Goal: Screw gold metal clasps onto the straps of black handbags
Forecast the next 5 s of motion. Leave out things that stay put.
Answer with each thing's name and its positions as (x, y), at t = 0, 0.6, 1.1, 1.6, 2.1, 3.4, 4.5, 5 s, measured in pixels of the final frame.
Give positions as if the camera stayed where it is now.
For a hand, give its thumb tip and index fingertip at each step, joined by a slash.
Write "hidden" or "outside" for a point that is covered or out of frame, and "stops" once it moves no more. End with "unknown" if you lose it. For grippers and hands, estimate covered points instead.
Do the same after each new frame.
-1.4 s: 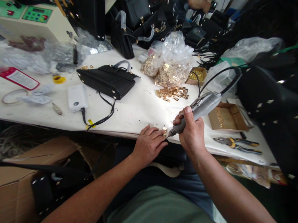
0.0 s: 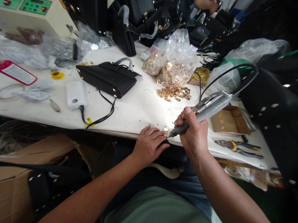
right hand: (186, 108)/(187, 116) (182, 112)/(184, 119) (183, 112)/(184, 119) (182, 113)/(183, 119) (182, 113)/(183, 120) (185, 106)/(186, 113) (186, 104)/(185, 111) (181, 106)/(181, 112)

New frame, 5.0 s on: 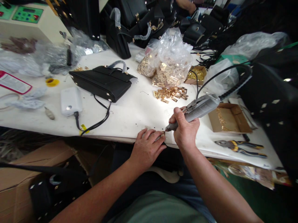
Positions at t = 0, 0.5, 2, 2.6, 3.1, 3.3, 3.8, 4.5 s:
grey electric screwdriver: (195, 111) (192, 116) (190, 112) (188, 112) (201, 108) (197, 111) (171, 121) (177, 122)
right hand: (176, 109)/(176, 114) (169, 115)/(171, 122) (165, 115)/(169, 125) (164, 116)/(168, 124) (176, 111)/(176, 121) (179, 110)/(180, 120) (172, 125)/(172, 118) (168, 140)/(164, 132)

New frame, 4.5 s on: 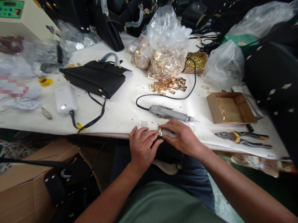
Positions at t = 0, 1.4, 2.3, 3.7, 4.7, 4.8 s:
grey electric screwdriver: (171, 114) (171, 114) (171, 114) (210, 95) (183, 109) (182, 109)
right hand: (164, 135)/(160, 127) (166, 136)/(161, 129) (175, 125)/(172, 119) (192, 93)/(192, 103) (166, 107)/(172, 116) (166, 108)/(171, 116)

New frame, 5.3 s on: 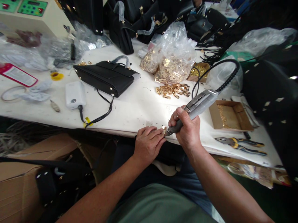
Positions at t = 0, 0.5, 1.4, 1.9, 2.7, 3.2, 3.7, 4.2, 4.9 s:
grey electric screwdriver: (193, 110) (194, 111) (198, 111) (199, 111) (199, 111) (199, 111) (200, 112) (203, 110) (193, 112)
left hand: (165, 139)/(166, 135) (165, 139)/(167, 134) (165, 139)/(166, 135) (165, 138)/(166, 135) (165, 138)/(167, 134) (165, 138)/(167, 134) (165, 138)/(167, 134) (165, 138)/(164, 126) (164, 138)/(163, 124)
right hand: (178, 109)/(180, 117) (178, 109)/(180, 118) (182, 108)/(184, 117) (183, 109)/(184, 118) (183, 109)/(185, 119) (183, 110)/(185, 119) (182, 110)/(185, 119) (185, 108)/(188, 117) (173, 114)/(174, 122)

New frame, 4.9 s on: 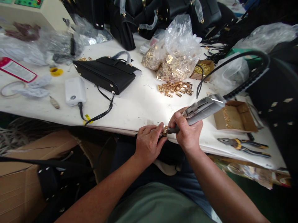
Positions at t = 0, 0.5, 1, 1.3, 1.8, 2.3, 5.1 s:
grey electric screwdriver: (198, 112) (187, 115) (184, 118) (182, 117) (183, 115) (171, 99) (181, 114)
left hand: (165, 137)/(164, 124) (165, 138)/(164, 126) (166, 138)/(166, 128) (165, 138)/(165, 128) (165, 138)/(163, 135) (166, 139)/(161, 138) unknown
right hand: (175, 113)/(176, 121) (163, 119)/(168, 126) (162, 124)/(169, 129) (159, 122)/(165, 128) (164, 118)/(167, 125) (169, 108)/(174, 103) unknown

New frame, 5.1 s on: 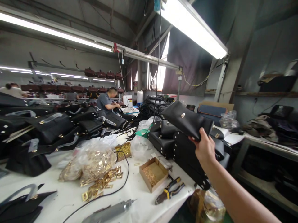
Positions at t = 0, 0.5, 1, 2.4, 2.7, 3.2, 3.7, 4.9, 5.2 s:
black handbag with gold clasp: (186, 121) (179, 122) (180, 126) stops
black handbag with wrapped handle: (23, 209) (23, 209) (23, 209) outside outside outside outside hidden hidden
right hand: (199, 135)/(196, 134) (175, 119)/(175, 119) (132, 178)/(133, 172) (51, 186)/(74, 154) outside/(126, 222) outside outside unknown

